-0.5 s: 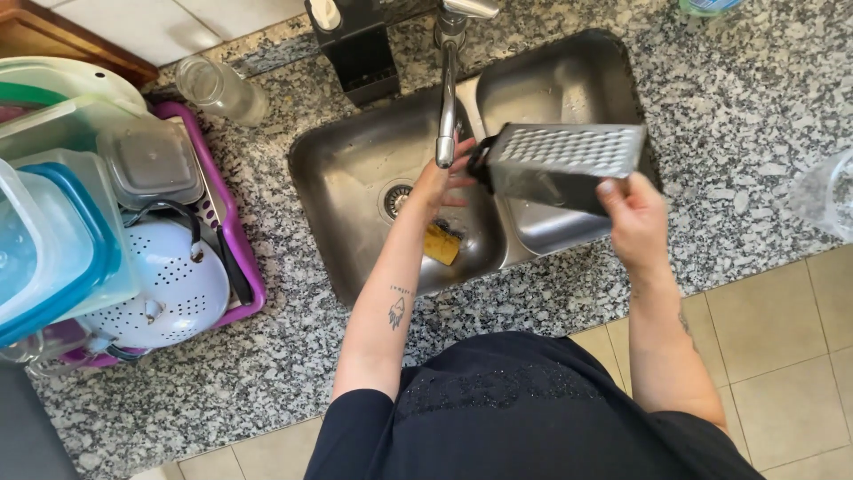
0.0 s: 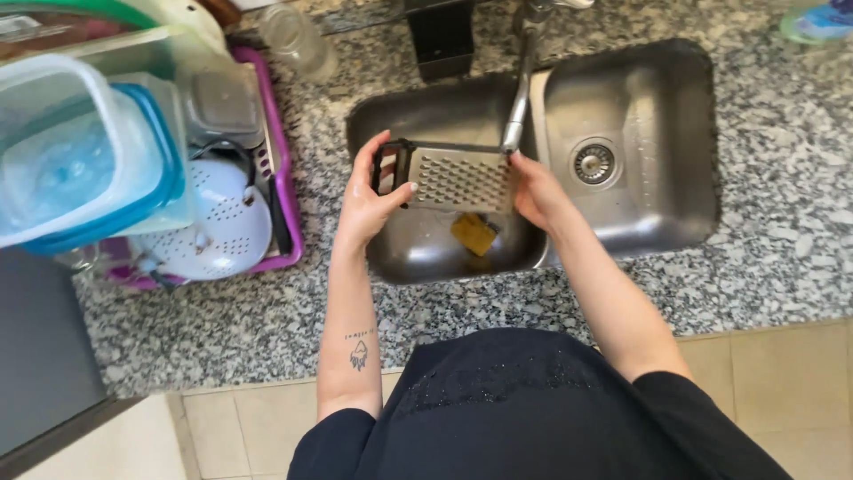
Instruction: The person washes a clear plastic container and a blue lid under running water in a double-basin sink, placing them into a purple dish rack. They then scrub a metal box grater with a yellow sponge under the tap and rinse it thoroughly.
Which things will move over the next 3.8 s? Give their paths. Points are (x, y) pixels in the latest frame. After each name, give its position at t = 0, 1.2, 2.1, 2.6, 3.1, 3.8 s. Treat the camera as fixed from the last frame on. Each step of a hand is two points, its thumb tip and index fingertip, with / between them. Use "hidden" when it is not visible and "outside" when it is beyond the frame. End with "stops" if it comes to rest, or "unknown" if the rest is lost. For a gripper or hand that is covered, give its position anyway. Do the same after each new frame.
metal box grater with black handle: (450, 177) (510, 173) (478, 163) (441, 163) (451, 157) (460, 176)
left hand: (417, 184)/(385, 131) (460, 170)/(445, 160) (412, 195)/(403, 195) (386, 187)/(391, 178) (412, 171)/(369, 152) (424, 219)/(396, 167)
right hand: (510, 152)/(502, 156) (582, 162)/(558, 164) (541, 153)/(519, 152) (483, 183)/(478, 185) (499, 181)/(499, 163) (514, 147)/(508, 143)

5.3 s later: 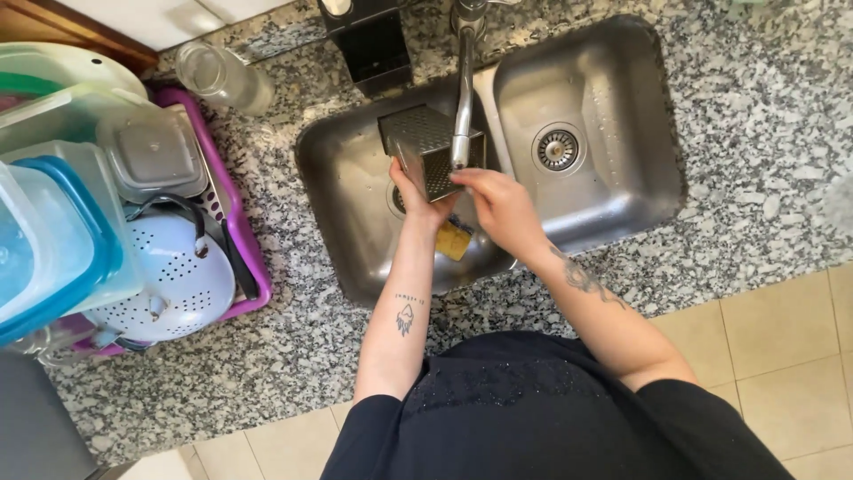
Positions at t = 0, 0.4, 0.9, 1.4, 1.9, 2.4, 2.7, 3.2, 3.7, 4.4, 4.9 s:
metal box grater with black handle: (429, 149) (405, 155) (373, 192) (406, 230) (431, 286) (366, 247) (386, 245) (418, 259) (337, 188) (328, 162) (381, 189)
clear glass jar: (224, 79) (224, 79) (224, 79) (224, 79) (224, 79) (219, 61) (209, 69) (192, 82) stops
left hand: (393, 154)/(437, 151) (370, 151)/(403, 147) (382, 205)/(315, 193) (431, 259)/(374, 217) (364, 266)/(336, 236) (231, 68)/(159, 37) (204, 78)/(145, 39) (287, 52)/(307, 56) (370, 182)/(375, 175) (304, 84)/(251, 65) (286, 80)/(281, 58)
right hand: (469, 185)/(452, 178) (430, 182)/(429, 181) (434, 185)/(431, 164) (420, 265)/(424, 187) (471, 324)/(435, 273) (386, 286)/(404, 219) (401, 283)/(416, 222) (435, 303)/(447, 241) (357, 236)/(363, 162) (352, 209)/(364, 134) (399, 238)/(422, 166)

